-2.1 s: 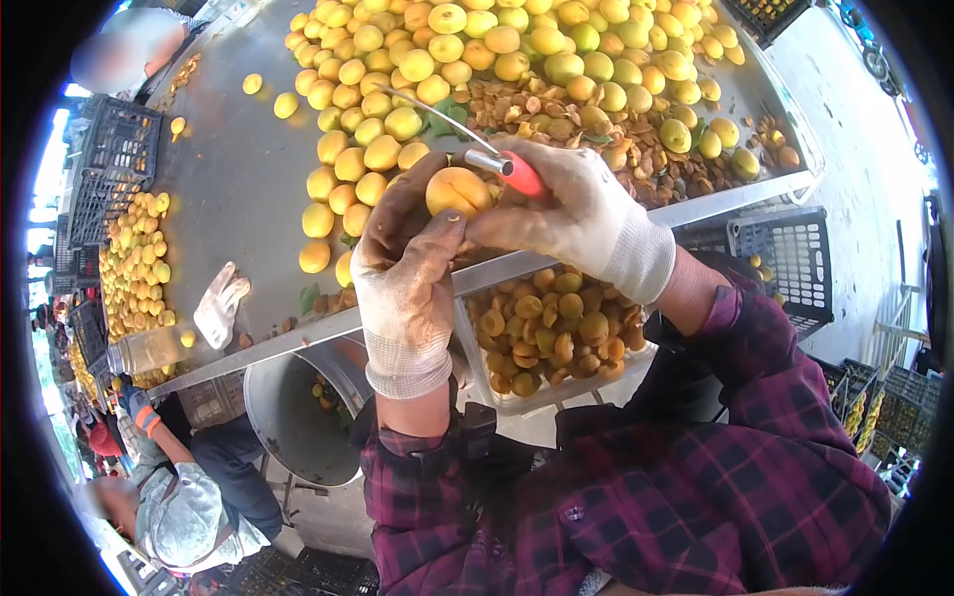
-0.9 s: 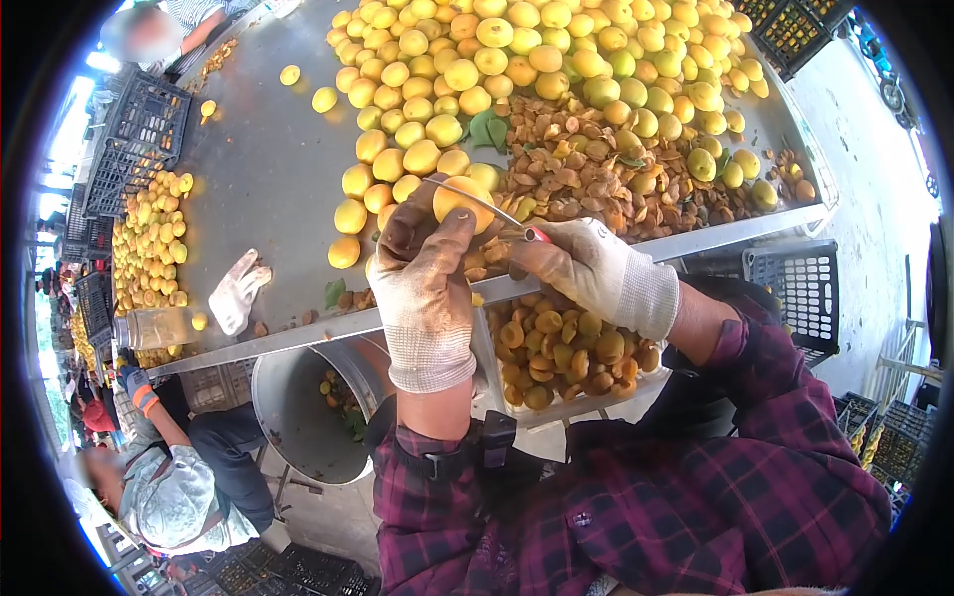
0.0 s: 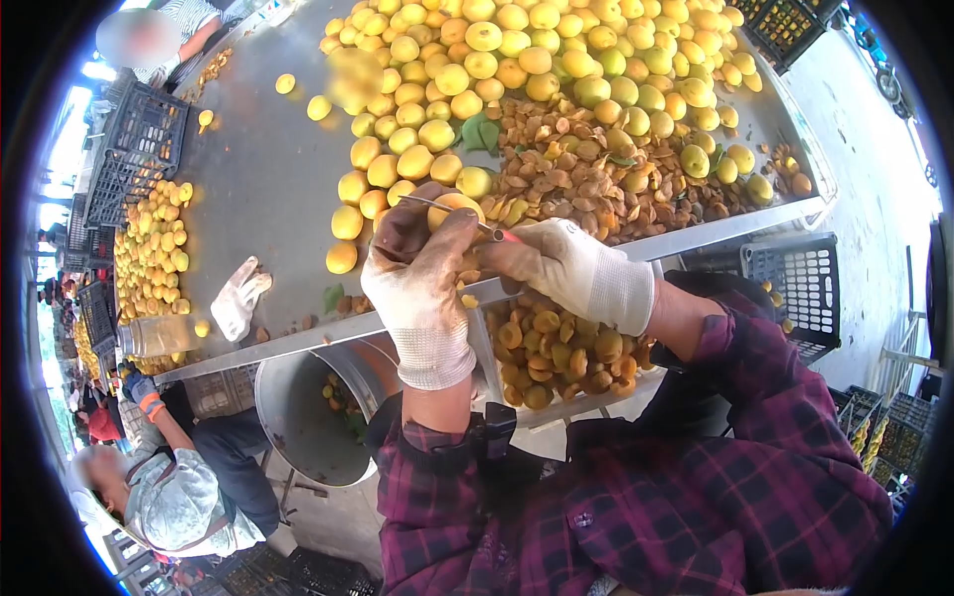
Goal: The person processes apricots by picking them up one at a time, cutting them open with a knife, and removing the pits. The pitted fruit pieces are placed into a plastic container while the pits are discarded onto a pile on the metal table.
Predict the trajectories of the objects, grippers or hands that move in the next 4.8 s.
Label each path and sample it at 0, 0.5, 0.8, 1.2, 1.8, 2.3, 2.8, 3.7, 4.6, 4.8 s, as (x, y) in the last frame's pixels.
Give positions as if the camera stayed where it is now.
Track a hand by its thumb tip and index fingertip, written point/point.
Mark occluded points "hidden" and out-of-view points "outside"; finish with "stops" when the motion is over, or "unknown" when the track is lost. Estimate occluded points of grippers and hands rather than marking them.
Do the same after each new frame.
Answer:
curved knife with red handle: (489, 229) (482, 245) (505, 246) (549, 224) (516, 226) (492, 236) (493, 207) (590, 154) (716, 129) (693, 117)
orange apricot: (455, 216) (450, 222) (459, 227) (409, 228) (511, 248) (483, 251) (481, 224) (573, 219) (577, 227) (572, 229)
left hand: (463, 218)/(432, 187) (446, 243)/(420, 187) (460, 243)/(432, 186) (410, 242)/(381, 197) (516, 267)/(509, 194) (492, 258)/(473, 187) (484, 252)/(465, 183) (594, 285)/(545, 207) (582, 241)/(565, 203) (579, 244)/(564, 204)
right hand: (490, 257)/(498, 266) (488, 274)/(502, 284) (513, 281)/(516, 274) (550, 284)/(553, 260) (537, 287)/(514, 222) (508, 270)/(492, 210) (507, 243)/(505, 221) (588, 188)/(572, 205) (669, 108)/(652, 200) (643, 110)/(640, 192)

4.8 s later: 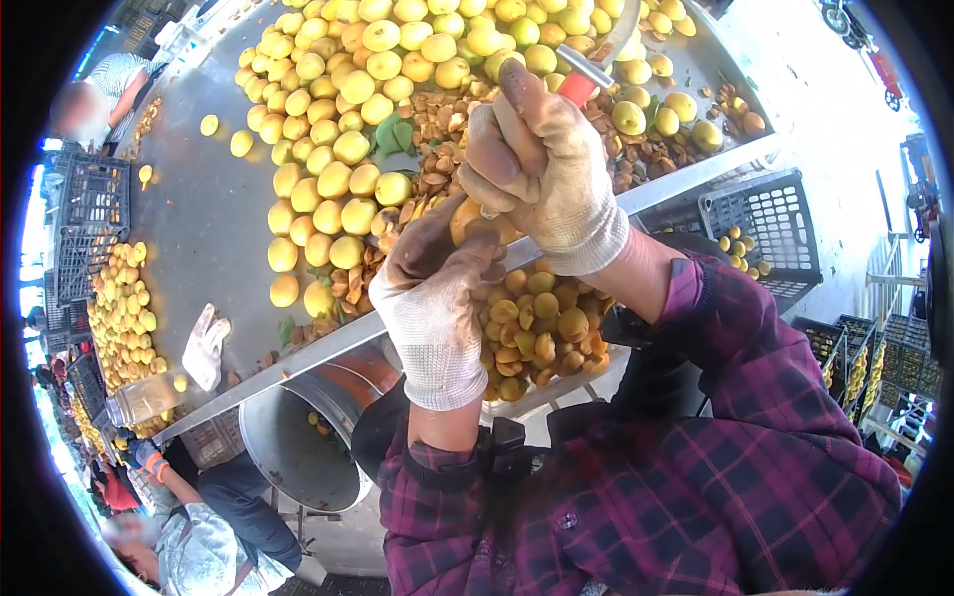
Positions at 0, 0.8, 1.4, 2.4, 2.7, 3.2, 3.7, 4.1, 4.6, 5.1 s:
curved knife with red handle: (587, 67) (565, 57) (572, 87) (545, 73) (528, 59) (545, 55) (557, 77) (540, 84) (532, 89) (515, 94)
orange apricot: (480, 222) (480, 227) (471, 195) (465, 204) (466, 219) (466, 200) (460, 202) (467, 222) (461, 226) (466, 249)
left hand: (489, 238)/(467, 197) (455, 207)/(451, 188) (470, 198)/(454, 172) (442, 223)/(435, 228) (438, 214)/(434, 206) (424, 185)/(433, 177) (426, 198)/(432, 191) (422, 202)/(423, 201) (422, 199)/(415, 193) (407, 194)/(423, 191)
right hand: (524, 73)/(541, 167) (485, 74)/(513, 142) (513, 56)/(530, 127) (492, 62)/(524, 119) (461, 70)/(501, 119) (497, 42)/(526, 103) (480, 71)/(488, 144) (472, 86)/(494, 154) (471, 86)/(492, 150) (457, 106)/(491, 167)

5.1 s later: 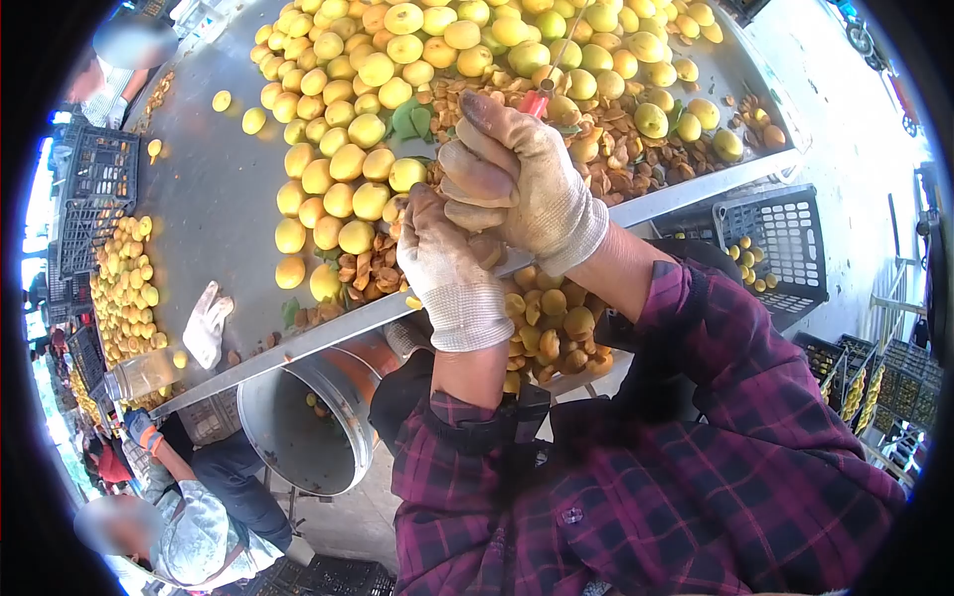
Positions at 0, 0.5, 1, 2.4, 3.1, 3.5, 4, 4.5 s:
curved knife with red handle: (544, 89) (528, 84) (450, 312) (343, 169) (390, 265) (361, 144) (365, 153) (390, 130)
orange apricot: (480, 243) (461, 229) (422, 223) hidden hidden hidden hidden hidden
yellow-orange apricot: (347, 162) (347, 162) (347, 162) hidden hidden (398, 186) (338, 218) (368, 201)
left hand: (423, 183)/(440, 181) (426, 193)/(442, 200) (370, 196)/(427, 200) (456, 292)/(454, 270) (364, 284)/(374, 229) (302, 248)/(314, 180) (251, 275)/(260, 180) (319, 244)/(324, 148)
right hand: (482, 96)/(513, 163) (480, 78)/(509, 148) (457, 283)/(433, 248) (361, 176)/(338, 139) (394, 323)/(375, 240) (372, 222)/(400, 136) (342, 223)/(355, 210) (378, 187)/(398, 151)

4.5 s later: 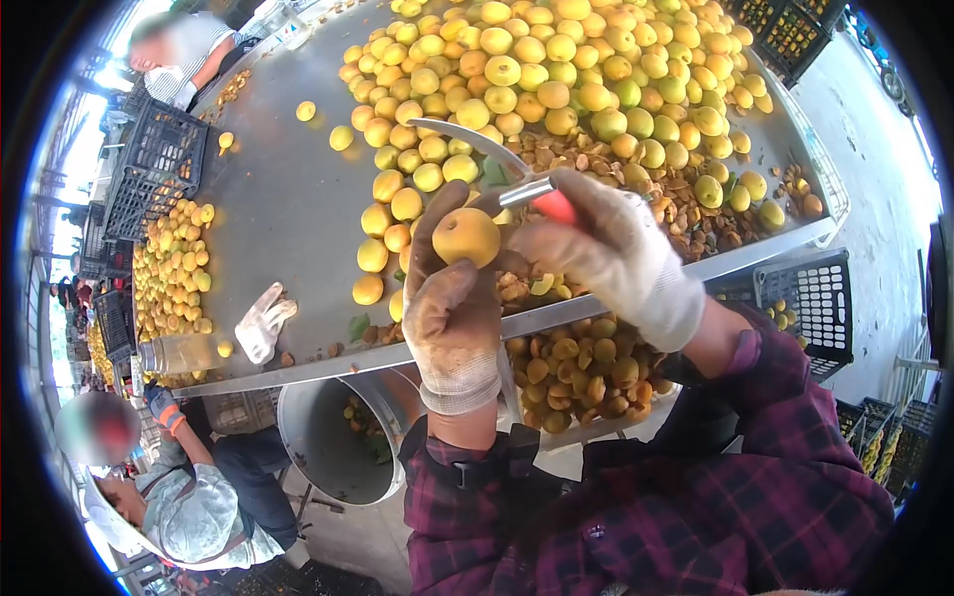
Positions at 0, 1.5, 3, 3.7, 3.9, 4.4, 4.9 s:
curved knife with red handle: (528, 189) (504, 275) (479, 269) (488, 241) (492, 251) (489, 278) (491, 268)
yellow-orange apricot: (465, 238) (422, 279) (450, 244) (461, 217) (457, 230) (474, 253) (460, 249)
left hand: (460, 274)/(459, 189) (399, 330)/(411, 222) (431, 264)/(441, 228) (440, 233)/(467, 215) (434, 236)/(459, 215) (439, 251)/(443, 244) (440, 252)/(446, 238)
right hand: (520, 237)/(526, 206) (516, 292)/(519, 278) (477, 297)/(475, 299) (487, 270)/(491, 250) (491, 282)/(496, 269) (485, 302)/(481, 304) (494, 293)/(505, 280)

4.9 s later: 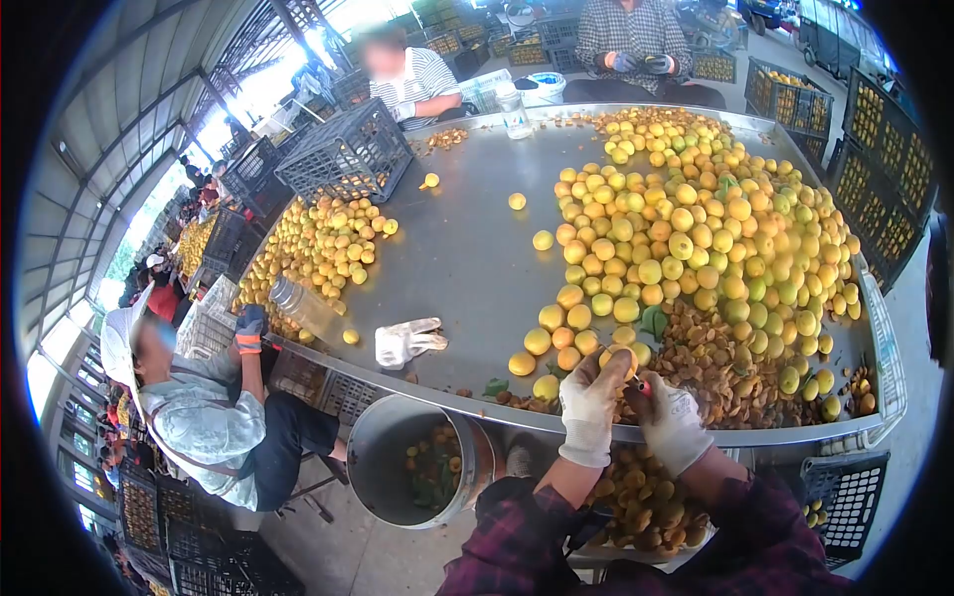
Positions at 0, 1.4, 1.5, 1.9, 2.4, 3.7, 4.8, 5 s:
curved knife with red handle: (637, 380) (667, 366) (683, 348) (719, 332) (715, 357) (803, 342) (785, 341) (780, 346)
yellow-orange apricot: (619, 361) (653, 377) (653, 382) (694, 360) (694, 390) (688, 392) (688, 404) (688, 402)
left hand: (620, 353)/(620, 348) (644, 391)/(655, 376) (637, 391)/(649, 377) (631, 399)/(652, 385) (699, 411)/(686, 372) (690, 414)/(689, 370) (693, 424)/(693, 382) (694, 421)/(692, 381)
right hand: (634, 396)/(640, 392) (667, 389)/(663, 376) (673, 374)/(662, 373) (710, 351)/(692, 354) (713, 370)/(697, 393) (782, 329)/(766, 379) (764, 331)/(745, 380) (756, 333)/(738, 382)

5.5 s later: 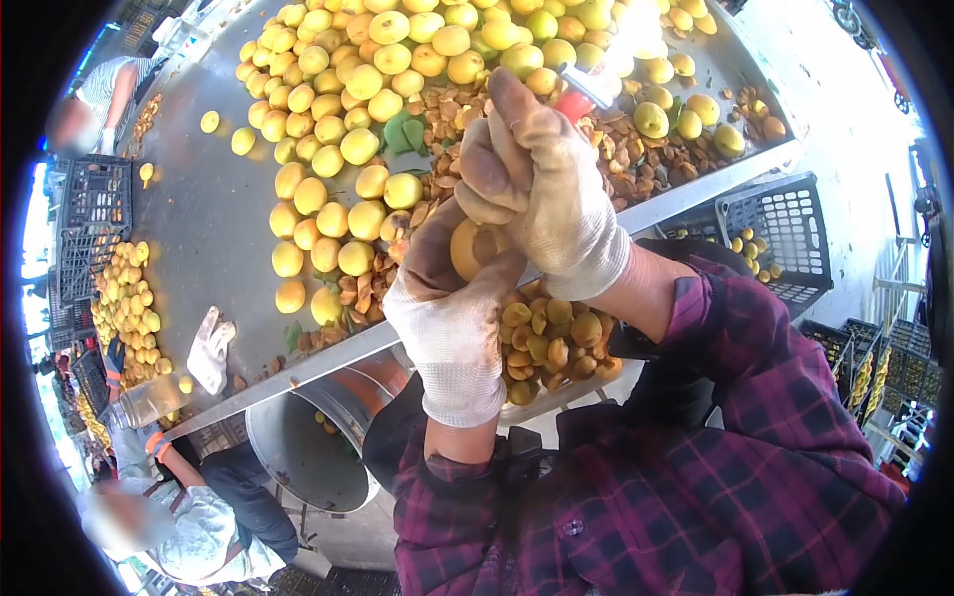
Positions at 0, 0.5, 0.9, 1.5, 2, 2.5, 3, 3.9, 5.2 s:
curved knife with red handle: (587, 86) (563, 56) (571, 66) (540, 92) (531, 46) (444, 333) (426, 89) (451, 170) (441, 289)
yellow-orange apricot: (479, 249) (505, 236) (491, 230) (469, 238) (456, 235) (431, 240) hidden hidden hidden
greenish-yellow apricot: (402, 189) (402, 189) (402, 189) (402, 189) (402, 189) (402, 189) (402, 189) (412, 233) (384, 263)
left hand: (519, 252)/(470, 196) (526, 246)/(487, 183) (511, 248)/(474, 185) (420, 210)/(439, 201) (400, 197)/(424, 195) (378, 219)/(426, 199) (508, 275)/(506, 251) (381, 298)/(361, 224) (346, 317)/(346, 235)
right hand: (516, 79)/(533, 170) (509, 62)/(534, 142) (513, 75)/(510, 136) (477, 95)/(502, 174) (497, 39)/(510, 125) (464, 294)/(444, 261) (424, 123)/(449, 104) (462, 188)/(478, 239) (430, 330)/(465, 332)

